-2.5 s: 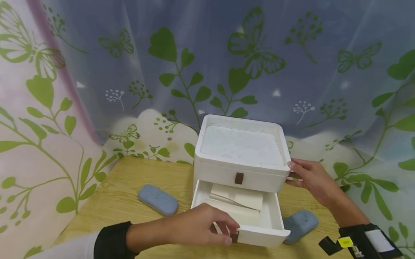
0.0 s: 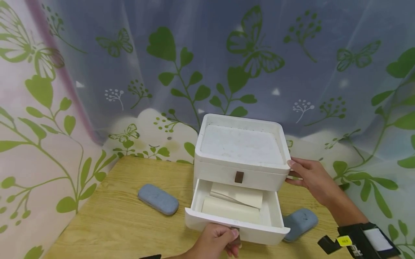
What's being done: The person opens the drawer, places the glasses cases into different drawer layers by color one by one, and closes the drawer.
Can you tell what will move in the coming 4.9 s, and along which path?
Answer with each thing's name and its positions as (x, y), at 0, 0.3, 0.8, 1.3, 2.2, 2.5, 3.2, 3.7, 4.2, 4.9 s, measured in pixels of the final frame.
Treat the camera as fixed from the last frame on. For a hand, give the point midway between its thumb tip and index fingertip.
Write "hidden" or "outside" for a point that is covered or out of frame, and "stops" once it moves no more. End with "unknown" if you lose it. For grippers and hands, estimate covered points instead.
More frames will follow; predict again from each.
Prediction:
white drawer with brown pull tab: (237, 227) (237, 223) (238, 214) (237, 204) (236, 195) stops
left hand: (238, 234) (239, 230) (240, 219) (239, 208) (238, 195) (238, 194) (226, 199) (228, 208) stops

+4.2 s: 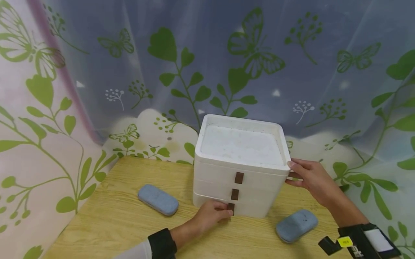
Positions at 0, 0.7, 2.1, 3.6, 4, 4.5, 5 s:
white drawer with brown pull tab: (231, 208) (233, 209) (232, 227) (233, 238) stops
left hand: (231, 209) (230, 208) (229, 233) (228, 249) stops

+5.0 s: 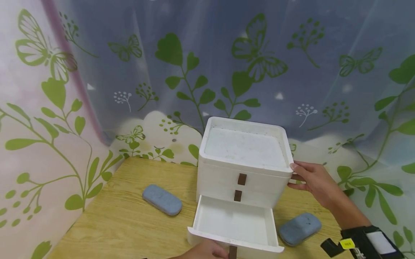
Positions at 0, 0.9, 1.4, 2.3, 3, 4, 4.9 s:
blue glasses case: (162, 200) (162, 200) (162, 200) (163, 201) (164, 201) (178, 198) (206, 208)

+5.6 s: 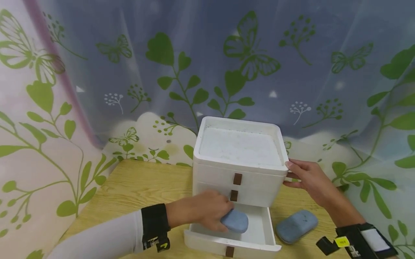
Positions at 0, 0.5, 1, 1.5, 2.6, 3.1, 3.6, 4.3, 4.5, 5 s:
left hand: (227, 216) (230, 218) (230, 220) (230, 219) (224, 160) (202, 143) stops
right hand: (280, 159) (280, 159) (280, 159) (280, 159) (280, 159) (280, 159) (281, 160) (286, 191) (286, 204) (285, 221)

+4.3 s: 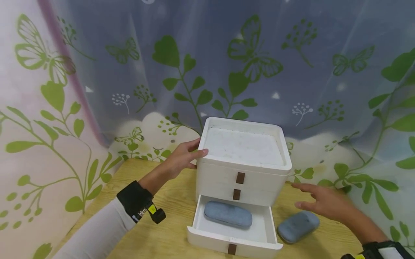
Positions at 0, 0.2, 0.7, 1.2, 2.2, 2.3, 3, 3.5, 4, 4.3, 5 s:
blue glasses case: (298, 227) (298, 227) (296, 228) (299, 230) (305, 230) (307, 227) (297, 220) (268, 219) (248, 220) (239, 224) (234, 228)
right hand: (288, 191) (288, 204) (287, 221) (290, 224) (293, 218) (294, 214) (285, 208) (258, 212) (242, 216) (235, 220) (228, 223)

